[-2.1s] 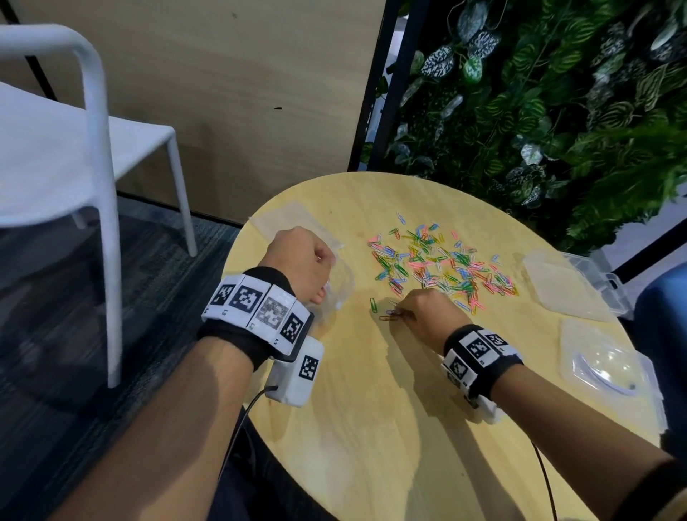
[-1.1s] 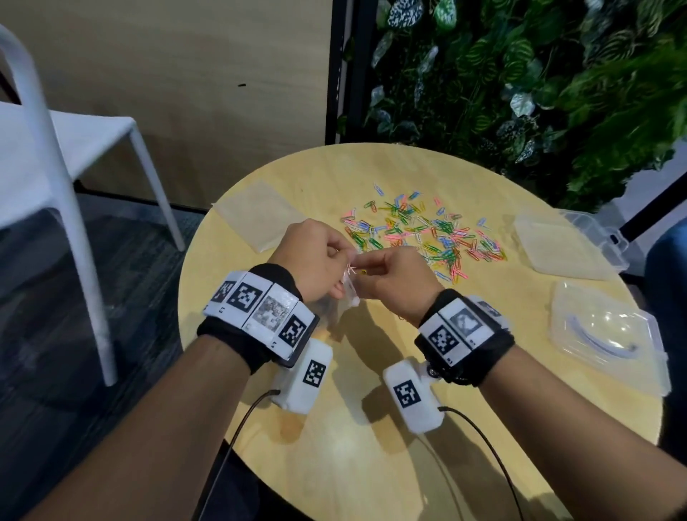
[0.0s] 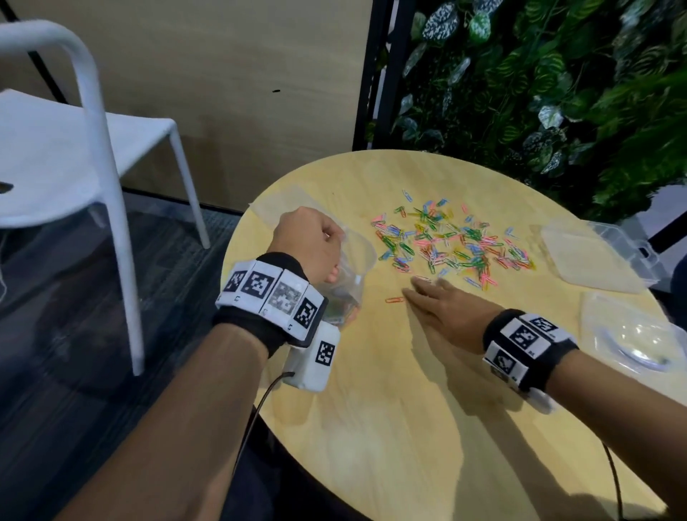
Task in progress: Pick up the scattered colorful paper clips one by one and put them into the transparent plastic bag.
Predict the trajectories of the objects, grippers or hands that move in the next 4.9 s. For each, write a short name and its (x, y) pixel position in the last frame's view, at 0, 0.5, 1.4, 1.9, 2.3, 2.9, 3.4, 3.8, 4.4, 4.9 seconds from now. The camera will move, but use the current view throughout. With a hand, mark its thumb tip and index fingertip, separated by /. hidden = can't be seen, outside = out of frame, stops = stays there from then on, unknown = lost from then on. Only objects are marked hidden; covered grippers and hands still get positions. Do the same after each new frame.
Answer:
transparent plastic bag: (348, 281) (362, 283) (393, 305) (386, 289) (378, 291) (379, 293) (387, 303) (384, 305) (355, 285) (352, 284)
bunch of colorful paper clips: (433, 295) (442, 291) (408, 278) hidden hidden hidden hidden hidden hidden hidden
bunch of colorful paper clips: hidden hidden hidden hidden hidden (469, 283) (397, 280) (399, 292) hidden hidden
bunch of colorful paper clips: hidden hidden hidden hidden hidden hidden hidden hidden (445, 271) (420, 259)
left hand: (334, 235)/(345, 240) (358, 245)/(363, 251) (405, 259)/(407, 262) (385, 249)/(390, 252) (374, 246)/(379, 252) (376, 252)/(379, 257) (389, 262)/(395, 266) (385, 257)/(394, 261) (347, 240)/(353, 243) (340, 242)/(349, 244)
right hand: (422, 309)/(404, 286) (446, 290)/(443, 290) (405, 276)/(402, 287) (443, 255)/(431, 247) (442, 289)/(447, 269) (482, 280)/(481, 278) (414, 282)/(399, 269) (410, 277)/(397, 267) (429, 286)/(455, 277) (415, 262)/(425, 255)

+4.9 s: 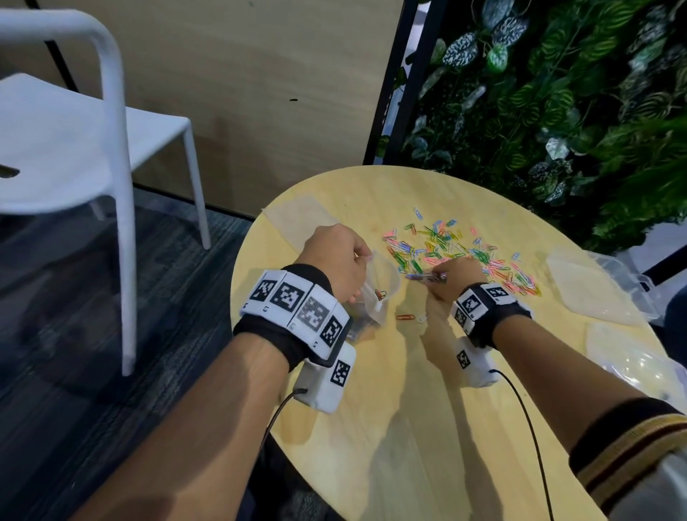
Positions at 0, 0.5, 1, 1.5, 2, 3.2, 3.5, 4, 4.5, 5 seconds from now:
transparent plastic bag: (369, 299) (377, 301) (400, 309) (394, 317) (376, 301) (354, 296) (368, 297) (374, 312) (356, 298) (359, 301)
bunch of colorful paper clips: (432, 277) (470, 277) (430, 285) (404, 294) hidden hidden hidden hidden hidden hidden
bunch of colorful paper clips: hidden hidden hidden hidden hidden (422, 271) (433, 258) (383, 282) hidden hidden
left hand: (361, 255)/(369, 258) (374, 258)/(381, 262) (408, 269)/(409, 271) (405, 275)/(413, 281) (373, 256)/(381, 258) (351, 251)/(356, 255) (365, 257)/(372, 264) (378, 261)/(387, 267) (341, 258)/(351, 261) (349, 258)/(355, 262)
right hand: (426, 280)/(436, 273) (469, 272)/(467, 279) (431, 292)/(427, 292) (408, 308)/(396, 298) (431, 277)/(415, 271) (429, 272)/(425, 279) (439, 254)/(433, 252) (390, 288)/(384, 283) (413, 250)/(403, 244) (439, 298)/(426, 277)

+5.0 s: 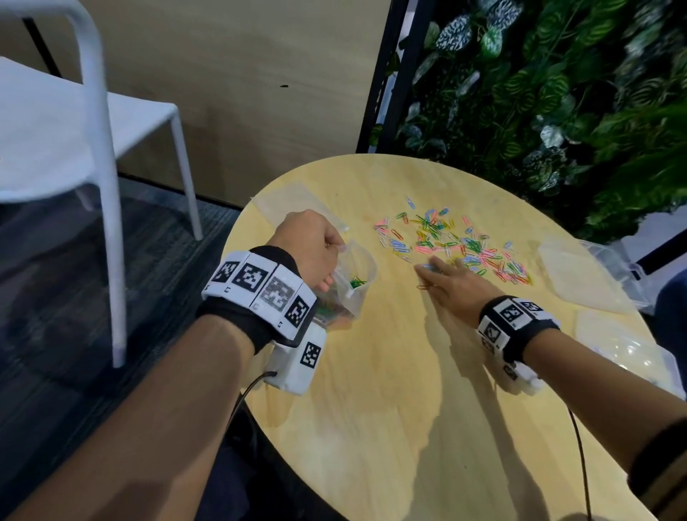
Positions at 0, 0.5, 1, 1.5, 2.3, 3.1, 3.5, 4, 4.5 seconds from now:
transparent plastic bag: (347, 289) (361, 289) (390, 301) (398, 298) (397, 294) (424, 306) (422, 310) (413, 300) (403, 297)
bunch of colorful paper clips: hidden (447, 283) (413, 272) hidden hidden hidden hidden hidden hidden
bunch of colorful paper clips: hidden hidden hidden hidden (494, 280) (443, 282) (441, 287) hidden hidden
bunch of colorful paper clips: hidden hidden hidden hidden hidden hidden hidden (472, 300) (456, 302)
left hand: (336, 245)/(342, 249) (360, 248)/(370, 253) (397, 249)/(407, 254) (410, 248)/(418, 250) (401, 246)/(410, 248) (432, 266)/(438, 270) (440, 268)/(443, 267) (417, 258)/(428, 258) (406, 250)/(413, 251)
right hand: (429, 287)/(416, 266) (457, 280)/(450, 282) (427, 274)/(411, 269) (426, 279)/(412, 265) (501, 280)/(492, 282) (447, 288)/(442, 272) (445, 288)/(430, 286) (493, 260)/(479, 251) (458, 324)/(469, 300)

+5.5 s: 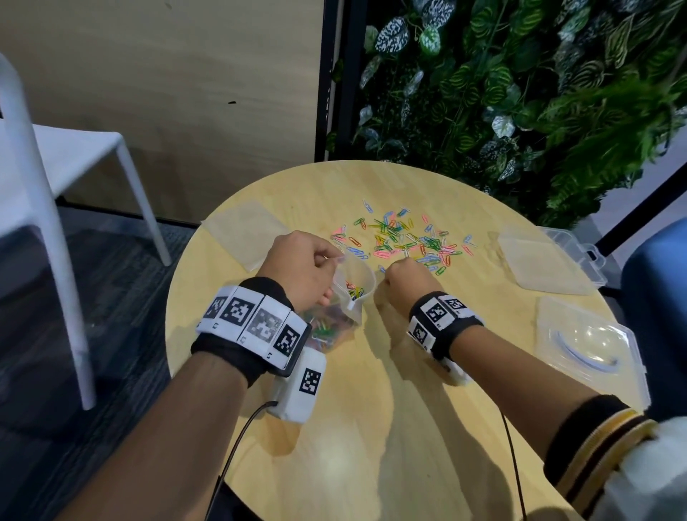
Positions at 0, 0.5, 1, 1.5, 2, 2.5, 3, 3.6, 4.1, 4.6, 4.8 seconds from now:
transparent plastic bag: (343, 303) (352, 304) (367, 306) (354, 288) (359, 288) (357, 292) (365, 288) (349, 275) (342, 291) (350, 287) (343, 287)
bunch of colorful paper clips: (384, 273) (443, 251) (376, 280) hidden hidden hidden hidden hidden hidden hidden hidden
bunch of colorful paper clips: hidden hidden hidden hidden (429, 258) (435, 245) (375, 264) hidden hidden hidden hidden
bunch of colorful paper clips: hidden hidden hidden hidden hidden hidden hidden (428, 275) (411, 270) (400, 244) (356, 256)
left hand: (334, 259)/(342, 255) (351, 258)/(357, 262) (368, 258)/(377, 264) (347, 239)/(358, 239) (357, 241)/(367, 244) (353, 249)/(358, 261) (353, 248)/(360, 260) (338, 228)/(348, 239) (336, 248)/(339, 251) (349, 245)/(354, 248) (340, 242)/(350, 243)
right hand: (396, 279)/(397, 289) (446, 248)/(439, 248) (386, 285)/(375, 273) (460, 228)/(455, 211) (446, 261)/(436, 260) (439, 248)/(436, 245) (385, 268)/(380, 255) (430, 287)/(456, 281) (419, 275)/(413, 280) (404, 239)/(395, 238) (363, 254)/(358, 252)

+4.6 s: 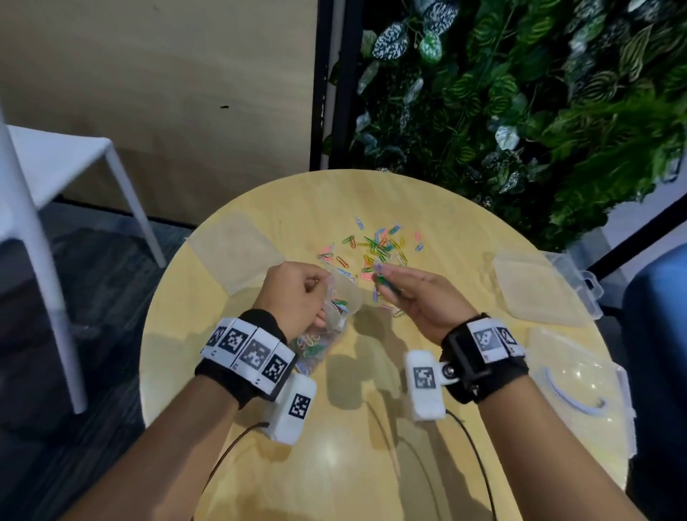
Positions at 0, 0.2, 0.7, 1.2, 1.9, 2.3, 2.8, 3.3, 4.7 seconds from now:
transparent plastic bag: (327, 322) (321, 323) (314, 310) (308, 305) (311, 307) (319, 308) (316, 309) (295, 298) (309, 311)
bunch of colorful paper clips: (382, 278) (337, 288) (326, 291) hidden hidden hidden hidden hidden hidden
bunch of colorful paper clips: hidden hidden hidden hidden (384, 248) (336, 273) (324, 279) (298, 284) hidden
bunch of colorful paper clips: hidden hidden hidden hidden hidden hidden hidden (335, 266) (319, 280)
left hand: (328, 279)/(334, 280) (319, 276)/(330, 275) (307, 264)/(318, 263) (298, 259)/(309, 260) (308, 260)/(316, 261) (317, 261)/(325, 267) (315, 263)/(323, 262) (282, 254)/(290, 263) (309, 264)/(317, 272)
right hand: (386, 274)/(378, 271) (343, 288)/(339, 283) (351, 259)/(340, 254) (374, 229)/(388, 221) (387, 247)/(385, 246) (336, 262)/(331, 262) (330, 277)/(325, 280) (342, 236)/(333, 235) (324, 291)/(313, 284)

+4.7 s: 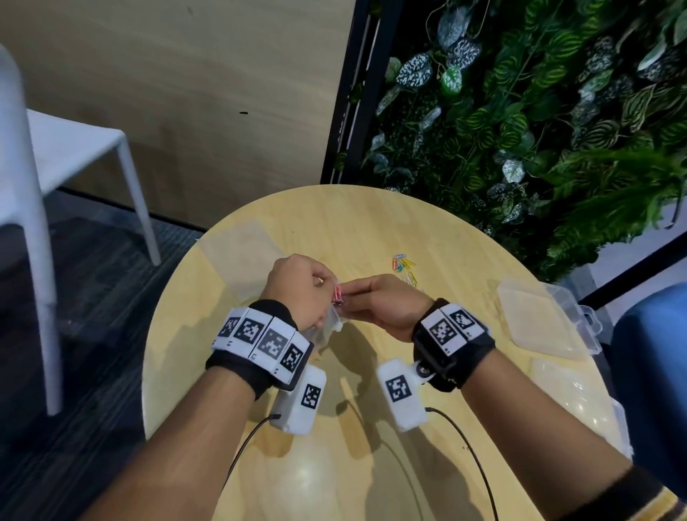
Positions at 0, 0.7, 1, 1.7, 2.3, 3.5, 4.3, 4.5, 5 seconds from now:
transparent plastic bag: (327, 324) (328, 312) (326, 313) (334, 314) (325, 322) (324, 300) (331, 314) (331, 312) (329, 321)
bunch of colorful paper clips: hidden hidden hidden (391, 296) (335, 298) hidden hidden hidden hidden
bunch of colorful paper clips: hidden hidden hidden hidden hidden (399, 317) (404, 297) (358, 290) (348, 295)
left hand: (330, 278)/(338, 286) (324, 271)/(332, 279) (323, 271)/(332, 280) (329, 274)/(338, 283) (326, 272)/(333, 280) (305, 258)/(320, 268) (330, 277)/(332, 290) (321, 274)/(327, 294) (330, 268)/(339, 280)
right hand: (343, 305)/(331, 298) (386, 263)/(371, 256) (391, 253)/(393, 251) (394, 292)/(391, 286) (333, 289)/(333, 294) (404, 295)/(405, 295) (404, 297)/(398, 292) (362, 287)/(352, 285) (346, 292)/(328, 299)

